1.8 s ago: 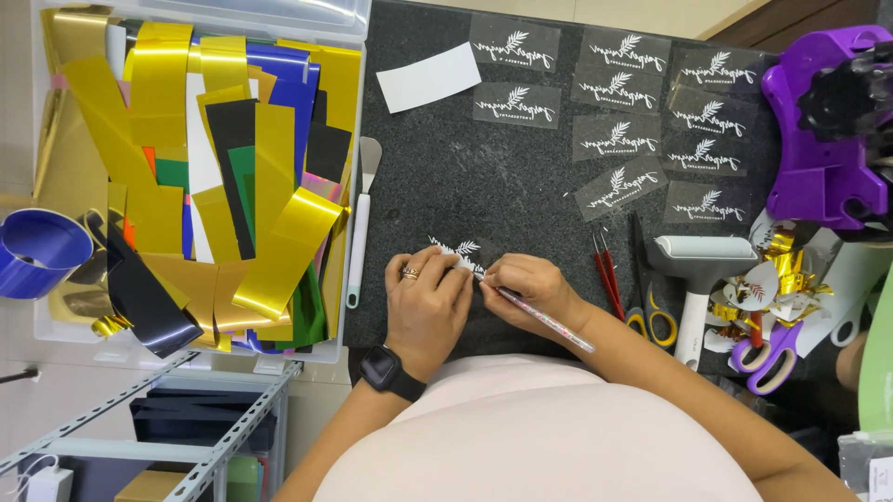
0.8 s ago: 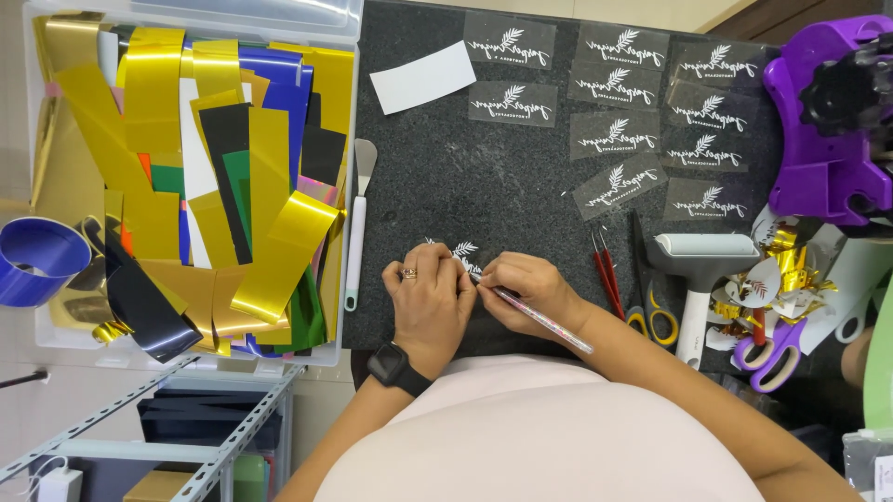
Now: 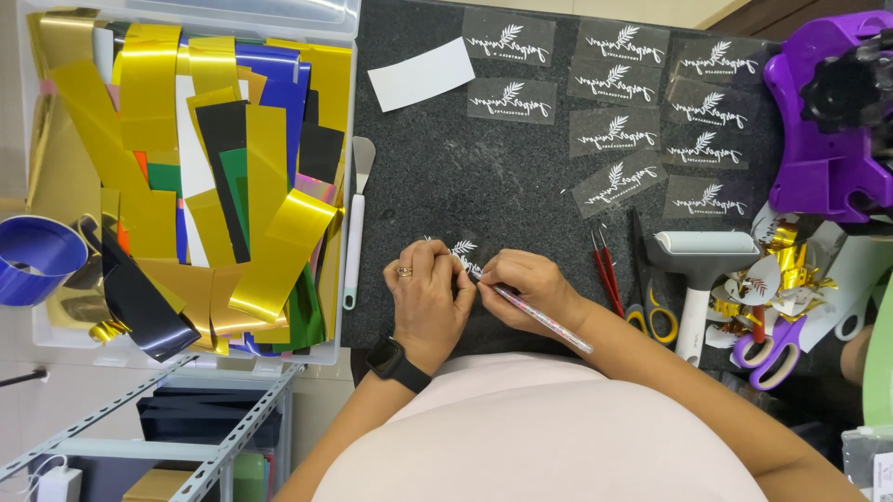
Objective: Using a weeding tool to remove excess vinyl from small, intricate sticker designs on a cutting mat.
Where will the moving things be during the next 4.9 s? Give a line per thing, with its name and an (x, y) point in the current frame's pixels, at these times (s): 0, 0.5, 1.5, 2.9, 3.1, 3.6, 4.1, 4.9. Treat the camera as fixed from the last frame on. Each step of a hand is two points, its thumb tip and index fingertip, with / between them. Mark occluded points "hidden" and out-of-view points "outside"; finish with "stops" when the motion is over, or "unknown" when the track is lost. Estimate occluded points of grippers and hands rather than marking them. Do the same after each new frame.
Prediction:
left hand: (461, 274)/(456, 283) (459, 273)/(454, 283) (455, 274)/(451, 282) (445, 270)/(443, 276) (442, 268)/(441, 276) (441, 268)/(440, 276) (436, 267)/(437, 275) (432, 267)/(431, 273)

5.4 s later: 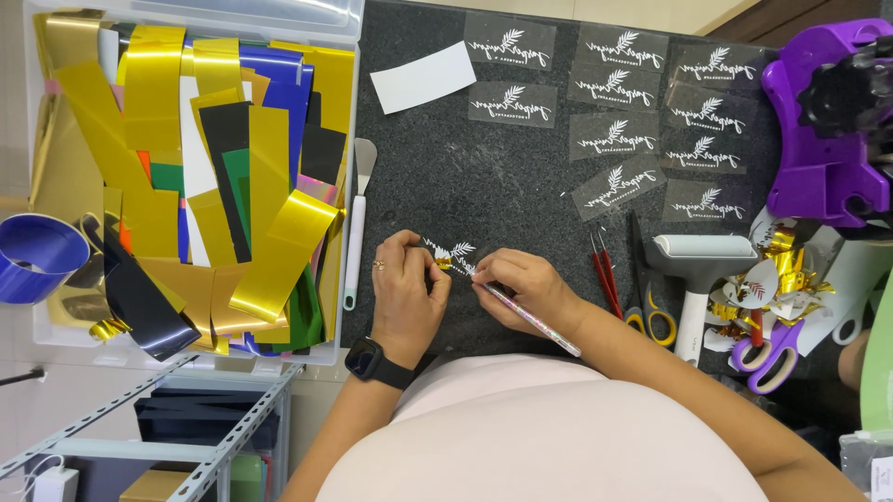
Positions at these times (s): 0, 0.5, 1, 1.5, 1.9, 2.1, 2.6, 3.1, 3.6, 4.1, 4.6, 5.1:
left hand: (431, 267)/(428, 273) (425, 266)/(424, 272) (421, 264)/(420, 270) (419, 266)/(418, 272) (417, 265)/(417, 272) (415, 265)/(415, 272) stops

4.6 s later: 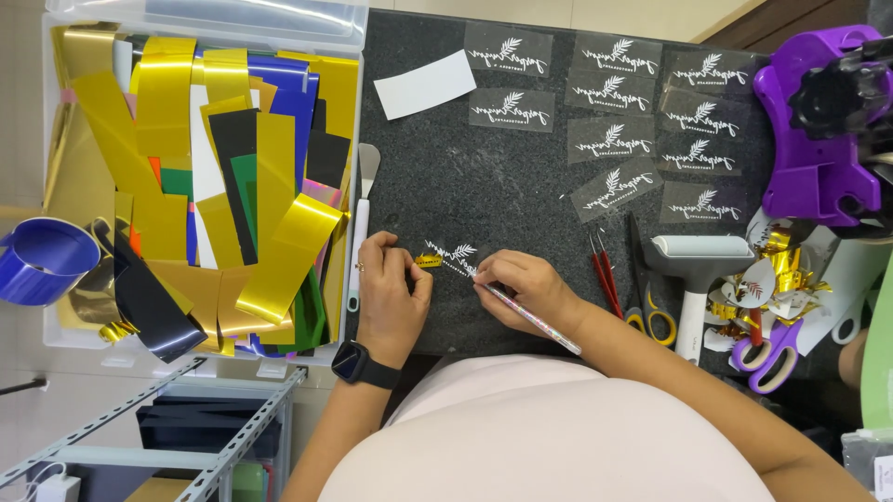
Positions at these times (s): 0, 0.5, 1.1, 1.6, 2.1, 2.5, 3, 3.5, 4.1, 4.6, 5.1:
patterned weeding pen: (527, 315) (528, 316) (514, 303) (514, 303) (572, 242) (519, 280) stops
left hand: (409, 265)/(409, 273) (411, 266)/(412, 272) (413, 267)/(414, 272) (447, 263)/(441, 267) (437, 257)/(431, 267) (442, 258)/(433, 270) (442, 258)/(433, 269) (443, 256)/(434, 269) (439, 255)/(432, 269) (434, 255)/(430, 269) (431, 256)/(428, 271)
right hand: (476, 283)/(479, 283) (476, 283)/(477, 282) (467, 265)/(456, 263) (469, 268)/(456, 257) (513, 230)/(517, 224) (469, 270)/(473, 270) stops

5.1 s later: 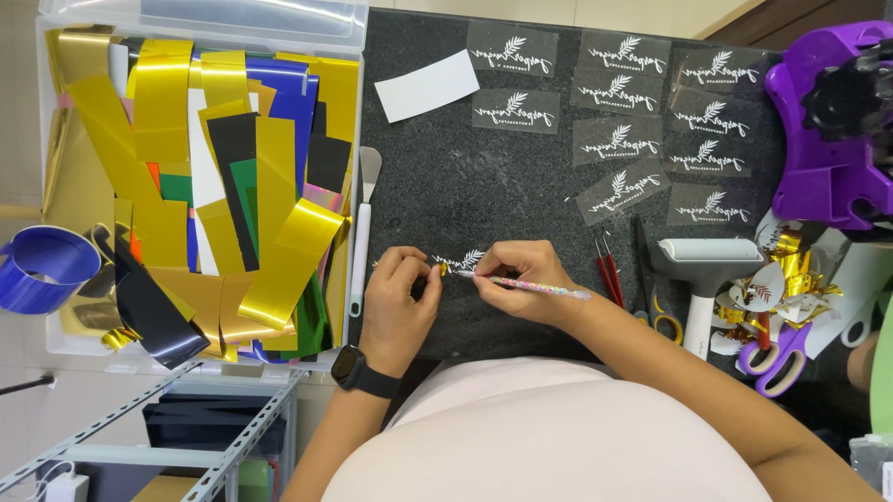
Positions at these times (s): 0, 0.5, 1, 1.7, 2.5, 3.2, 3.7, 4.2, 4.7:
patterned weeding pen: (520, 284) (520, 284) (523, 284) (542, 259) (536, 264) (567, 249) (547, 250) (579, 265) (570, 319)
clear sticker sheet with white leaf logo: (465, 264) (465, 264) (465, 264) (465, 264) (465, 264) (498, 263) (470, 260) stops
left hand: (434, 262)/(432, 278) (438, 269)/(447, 272) (440, 278)/(455, 272) (422, 274)/(437, 260) (801, 331)/(831, 353) (524, 297)/(537, 285) (502, 344)/(503, 293) stops
right hand: (473, 276)/(475, 275) (474, 277)/(476, 275) (475, 276)/(477, 276) (486, 260)/(483, 256) (481, 262)/(481, 258) (513, 246)/(512, 247) (486, 257)/(486, 255) (523, 249)/(522, 242) (514, 291)/(520, 298)

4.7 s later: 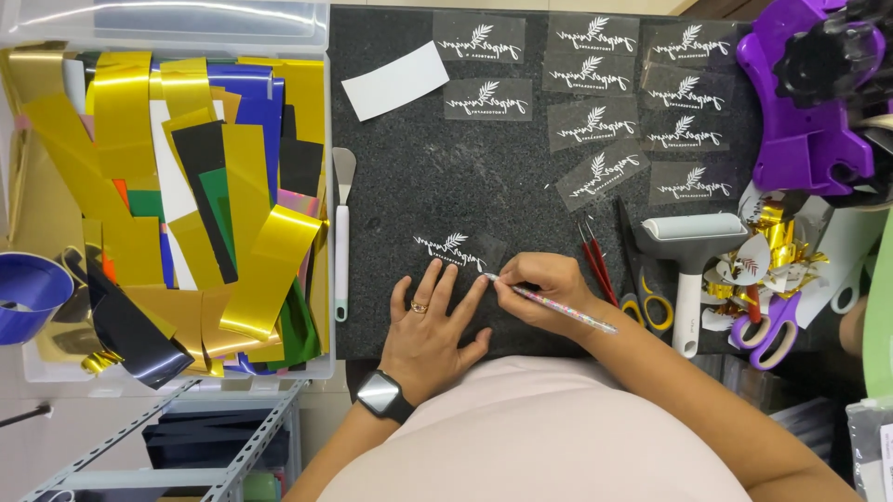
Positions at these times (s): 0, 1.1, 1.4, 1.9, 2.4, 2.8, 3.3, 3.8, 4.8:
patterned weeding pen: (551, 304) (549, 306) (543, 307) (541, 322) (543, 319) (542, 318) (544, 313) stops
right hand: (493, 281)/(500, 287) (493, 281)/(503, 292) (490, 277)/(502, 293) (492, 284)/(510, 305) (493, 282)/(510, 302) (490, 282)/(505, 299) (491, 281)/(504, 297) (490, 284)/(496, 288) (490, 282)/(495, 288)

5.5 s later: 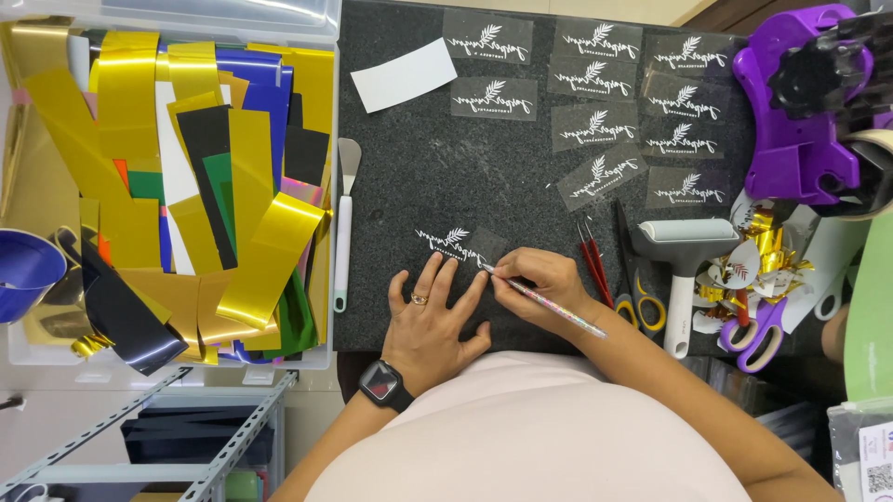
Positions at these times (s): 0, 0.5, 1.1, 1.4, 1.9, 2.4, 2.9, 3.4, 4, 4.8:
patterned weeding pen: (544, 303) (559, 266) (522, 234) (522, 234) (522, 234) (522, 234) (522, 234) (522, 234) (549, 248) (534, 281)
red tweezers: (590, 257) (590, 257) (590, 257) (579, 249) (511, 279) (512, 273) (530, 255) (576, 253) stops
right hand: (492, 275)/(495, 278) (518, 247)/(520, 264) (596, 284)/(610, 267) (598, 266)/(593, 254) (533, 283)/(531, 275) (532, 277)/(527, 266) (554, 253)/(550, 246) (577, 261)/(581, 249) (493, 253)/(497, 245) (481, 263)/(490, 270)

